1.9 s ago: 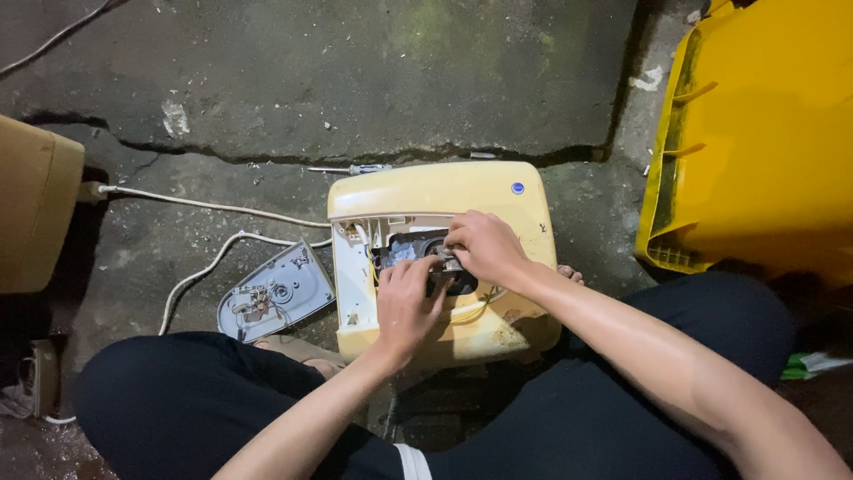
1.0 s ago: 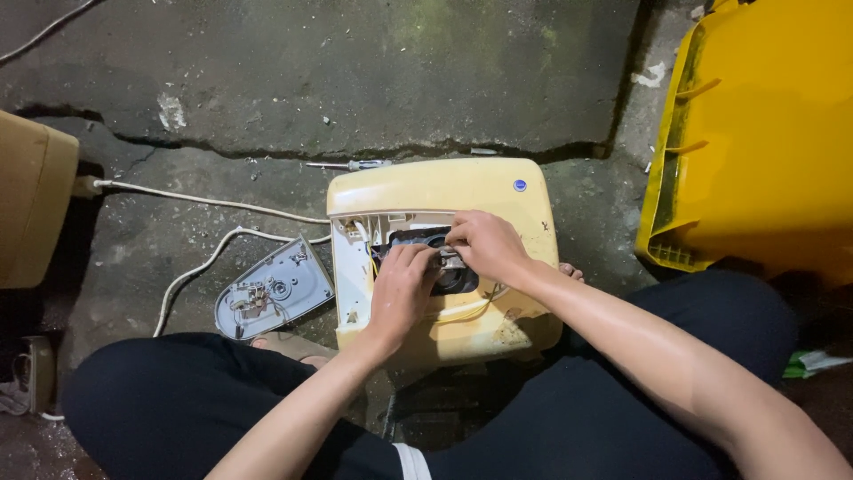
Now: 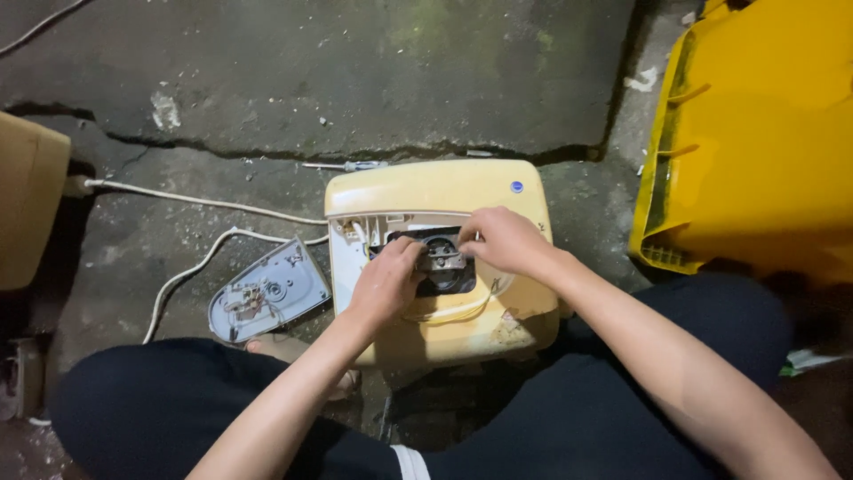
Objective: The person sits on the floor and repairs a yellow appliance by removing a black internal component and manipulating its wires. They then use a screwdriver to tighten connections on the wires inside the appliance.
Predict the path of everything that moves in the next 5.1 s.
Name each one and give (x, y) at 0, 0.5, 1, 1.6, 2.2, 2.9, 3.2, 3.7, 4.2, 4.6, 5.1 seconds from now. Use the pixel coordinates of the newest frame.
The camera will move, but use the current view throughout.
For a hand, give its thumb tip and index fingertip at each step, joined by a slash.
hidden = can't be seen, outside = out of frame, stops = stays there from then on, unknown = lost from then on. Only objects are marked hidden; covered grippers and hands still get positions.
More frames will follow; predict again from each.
left hand: (417, 278)/(420, 253) (414, 272)/(416, 255) (414, 272)/(415, 256) (413, 270)/(416, 252) (415, 275)/(418, 251) (415, 277)/(428, 241) (419, 276)/(429, 240) (418, 270)/(431, 239) (414, 274)/(431, 240) (416, 272)/(427, 238) (419, 271)/(429, 246)
right hand: (467, 250)/(461, 247) (473, 270)/(473, 258) (470, 269)/(471, 257) (469, 265)/(468, 254) (465, 270)/(469, 252) (456, 276)/(459, 248) stops

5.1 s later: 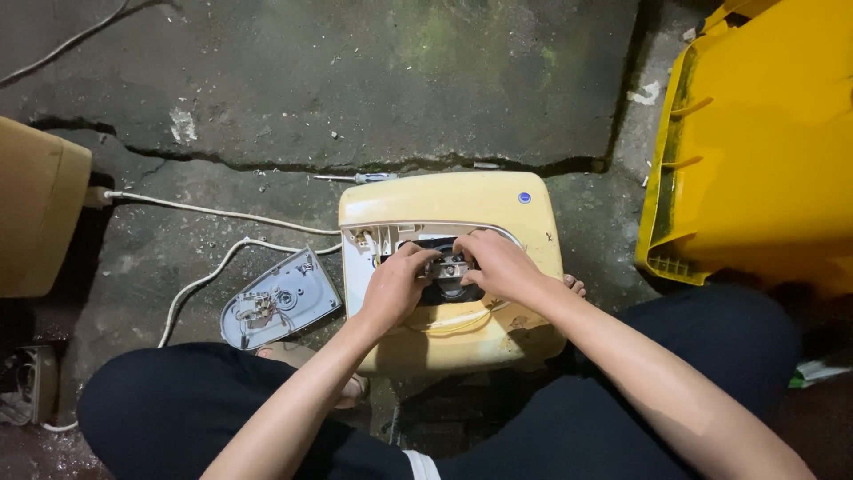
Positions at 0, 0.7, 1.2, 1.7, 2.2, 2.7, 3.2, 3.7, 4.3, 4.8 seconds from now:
left hand: (426, 282)/(437, 257) (422, 282)/(441, 252) (438, 284)/(443, 255) (440, 286)/(443, 257) (442, 287)/(444, 258) (435, 286)/(438, 250) (418, 288)/(429, 265) (292, 280)/(288, 265) (265, 327)/(265, 320) (282, 299)/(253, 288)
right hand: (465, 285)/(463, 256) (465, 286)/(466, 260) (467, 287)/(467, 263) (465, 290)/(465, 262) (467, 289)/(467, 260) (474, 282)/(470, 247) (490, 271)/(486, 255) (477, 270)/(477, 258) (313, 368)/(312, 358) (304, 388)/(310, 364)

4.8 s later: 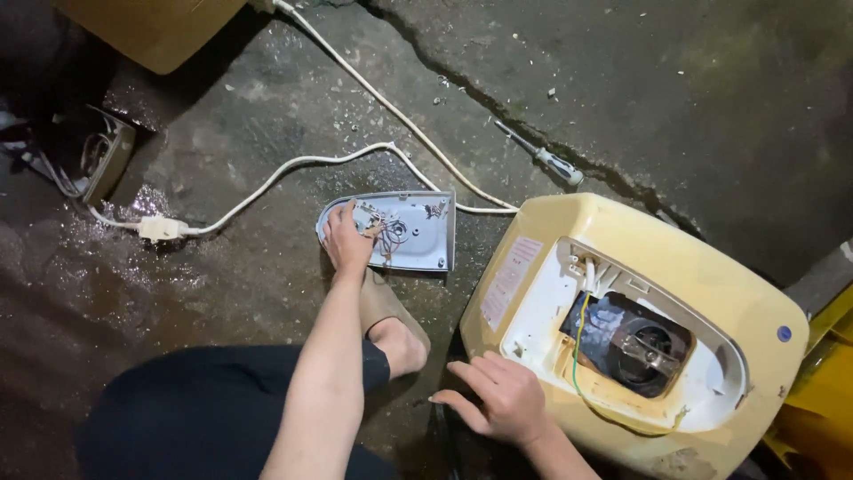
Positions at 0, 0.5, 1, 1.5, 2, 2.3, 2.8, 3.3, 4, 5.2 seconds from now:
grey thermostat with wires and probe: (369, 229) (371, 222) (371, 219) (418, 176) (744, 430) (766, 458) outside outside (819, 441) (823, 448)
left hand: (377, 228)/(354, 202) (379, 220)/(352, 200) (383, 219)/(357, 192) (417, 208)/(420, 135) (642, 409)/(715, 313) (678, 457)/(759, 391) (736, 371)/(747, 288) (729, 411)/(724, 338) (711, 383)/(715, 335) (713, 389)/(685, 354)
right hand: (437, 391)/(453, 367) (437, 380)/(455, 360) (444, 378)/(464, 361) (446, 389)/(466, 378) (697, 384)/(648, 361) (661, 442)/(661, 374) (742, 445)/(748, 385) (735, 431)/(740, 371) (735, 398)/(738, 365) (733, 402)/(738, 380)

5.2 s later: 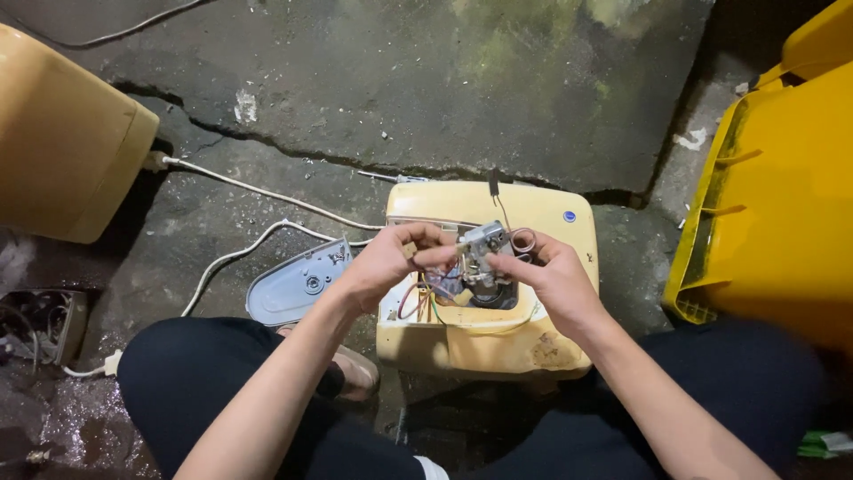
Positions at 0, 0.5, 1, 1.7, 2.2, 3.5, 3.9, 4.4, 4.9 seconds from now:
grey thermostat with wires and probe: (485, 249) (487, 275) (487, 276) (489, 276) (487, 282) (499, 318) (496, 315) (501, 313) (504, 315)
left hand: (460, 255)/(455, 247) (471, 276)/(463, 289) (471, 273)/(465, 282) (469, 278)/(464, 284) (466, 289)/(455, 297) (468, 305)/(460, 320) (469, 299)/(468, 309) (475, 297)/(472, 309) (478, 304)/(474, 316)
right hand: (485, 261)/(493, 248) (488, 292)/(488, 262) (480, 286)/(485, 264) (486, 291)/(488, 264) (484, 298)/(483, 267) (498, 330)/(486, 286) (491, 328)/(492, 284) (496, 327)/(497, 282) (501, 328)/(499, 285)

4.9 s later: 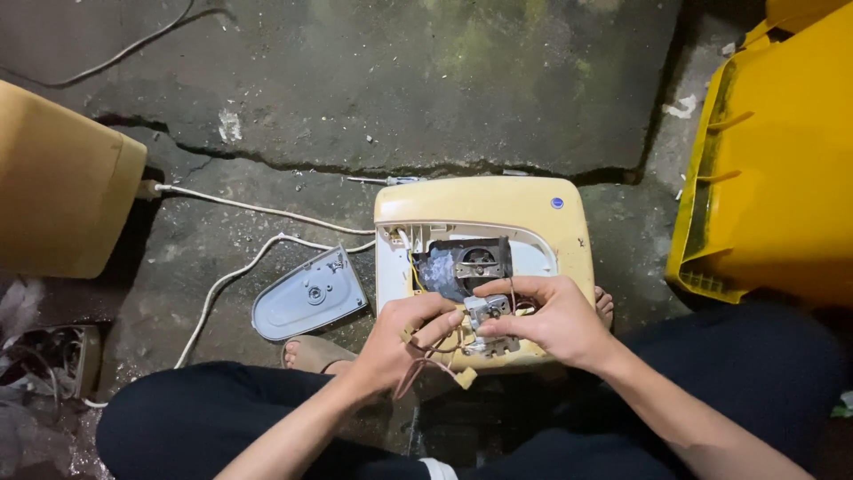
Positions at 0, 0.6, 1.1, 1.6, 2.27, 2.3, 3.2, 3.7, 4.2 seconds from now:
grey thermostat with wires and probe: (489, 324) (518, 290) (508, 291) (491, 307) (492, 303) (492, 303) (498, 320) stops
left hand: (459, 316)/(458, 327) (440, 295)/(447, 297) (452, 288)/(458, 279) (469, 322)/(462, 320) (470, 308)/(448, 322) (469, 307)/(446, 325) (476, 321)/(454, 357) (483, 324)/(460, 358) (478, 313)/(457, 352)
right hand: (487, 337)/(483, 291) (505, 303)/(510, 259) (495, 299)/(496, 255) (490, 321)/(489, 274) (485, 312)/(489, 268) (485, 312)/(488, 268) (491, 326)/(485, 287) (495, 327)/(488, 290) (495, 321)/(493, 281)

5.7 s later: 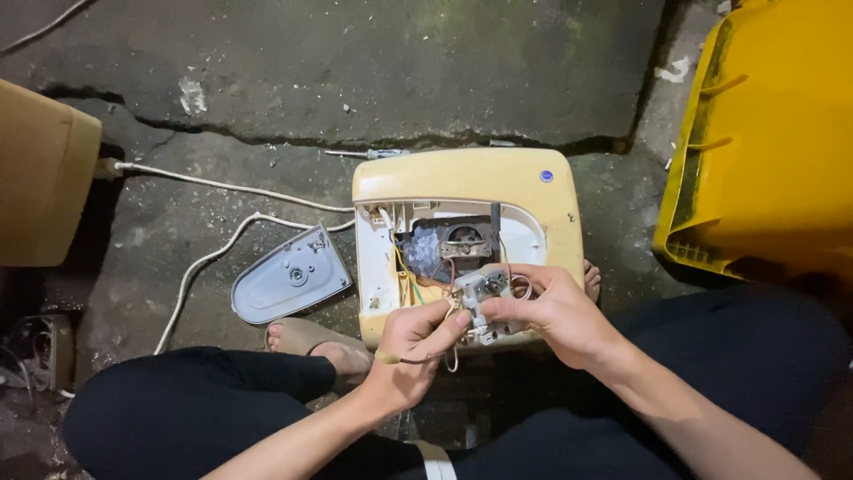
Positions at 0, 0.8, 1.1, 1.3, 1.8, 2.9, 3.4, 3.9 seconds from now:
grey thermostat with wires and probe: (485, 301) (528, 262) (524, 259) (516, 262) (510, 266) (503, 267) (503, 259) (529, 243)
left hand: (463, 315)/(448, 348) (406, 288)/(402, 317) (423, 286)/(426, 312) (431, 293)/(432, 314) (418, 271)/(433, 305) (446, 294)/(460, 295) (456, 309)/(466, 297) (465, 351)/(470, 310)
right hand: (488, 311)/(473, 283) (530, 263)/(517, 233) (526, 265)/(512, 233) (520, 269)/(505, 237) (505, 267)/(504, 237) (521, 253)/(482, 235) (531, 243)/(497, 232) (558, 232)/(517, 225)

